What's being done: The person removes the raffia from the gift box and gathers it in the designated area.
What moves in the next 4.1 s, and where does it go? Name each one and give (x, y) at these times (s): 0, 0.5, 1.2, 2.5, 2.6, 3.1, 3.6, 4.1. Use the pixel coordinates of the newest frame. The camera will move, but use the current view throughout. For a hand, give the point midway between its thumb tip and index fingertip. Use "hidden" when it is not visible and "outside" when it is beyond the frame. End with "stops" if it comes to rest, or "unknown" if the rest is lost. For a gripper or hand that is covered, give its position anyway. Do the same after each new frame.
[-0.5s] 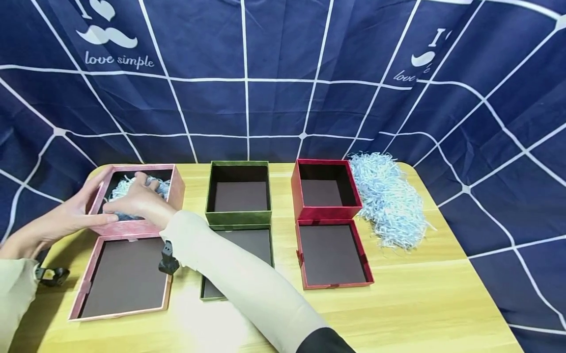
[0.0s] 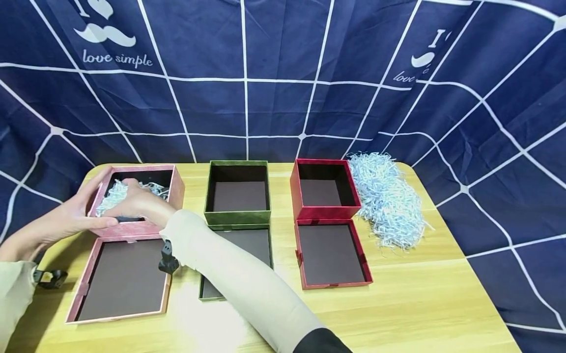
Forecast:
light blue raffia bunch: hidden (116, 199) (114, 198) (112, 180) (112, 178) (124, 167) (144, 150) (186, 137)
left hand: (114, 192) (115, 193) (114, 192) (121, 201) (121, 203) (117, 193) (114, 193) (120, 190)

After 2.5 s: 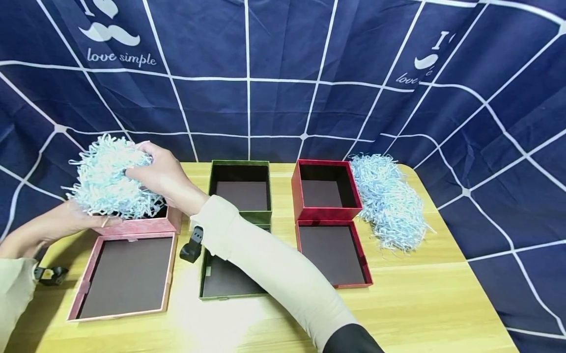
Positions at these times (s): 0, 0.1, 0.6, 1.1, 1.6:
light blue raffia bunch: (115, 178) (115, 176) (127, 165) (147, 149) (188, 137)
left hand: (124, 200) (123, 202) (119, 191) (117, 191) (122, 188)
right hand: (132, 162) (132, 158) (147, 146) (170, 130) (215, 120)

